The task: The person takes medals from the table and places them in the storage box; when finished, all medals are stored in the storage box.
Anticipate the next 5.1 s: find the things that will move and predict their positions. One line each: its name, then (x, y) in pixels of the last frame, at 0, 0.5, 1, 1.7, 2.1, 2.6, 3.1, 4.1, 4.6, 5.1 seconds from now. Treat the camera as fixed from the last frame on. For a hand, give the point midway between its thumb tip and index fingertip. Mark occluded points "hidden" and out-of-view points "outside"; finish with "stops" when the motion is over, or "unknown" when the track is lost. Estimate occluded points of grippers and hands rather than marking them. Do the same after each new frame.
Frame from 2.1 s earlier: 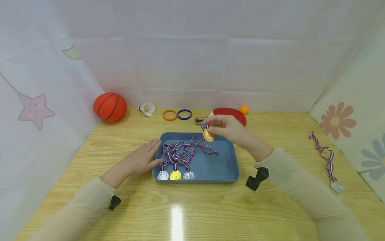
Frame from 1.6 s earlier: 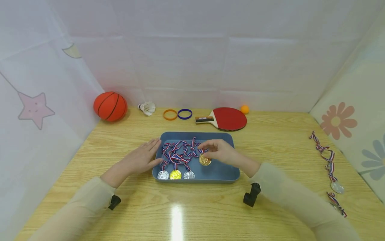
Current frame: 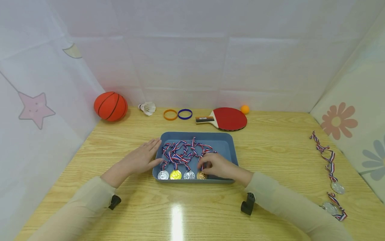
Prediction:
silver medal with striped ribbon: (337, 187) (337, 187) (337, 187) (337, 187) (339, 187) (339, 186) (340, 185) (344, 144) (332, 126) (304, 119)
right hand: (195, 171) (211, 158) (259, 148) (325, 162) (332, 180) (331, 185) (333, 181) (341, 140) (331, 119) unknown

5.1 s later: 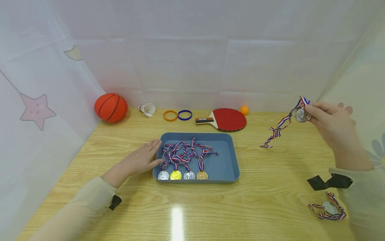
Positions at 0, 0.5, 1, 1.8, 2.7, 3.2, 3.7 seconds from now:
silver medal with striped ribbon: (300, 119) (266, 110) (227, 126) (216, 164) (216, 175) stops

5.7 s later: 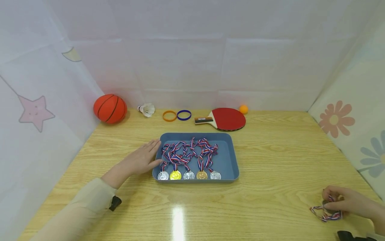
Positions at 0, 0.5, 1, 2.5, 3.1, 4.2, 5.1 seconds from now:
silver medal with striped ribbon: (329, 208) (330, 198) (331, 188) (294, 125) (255, 118) (226, 167) (228, 175)

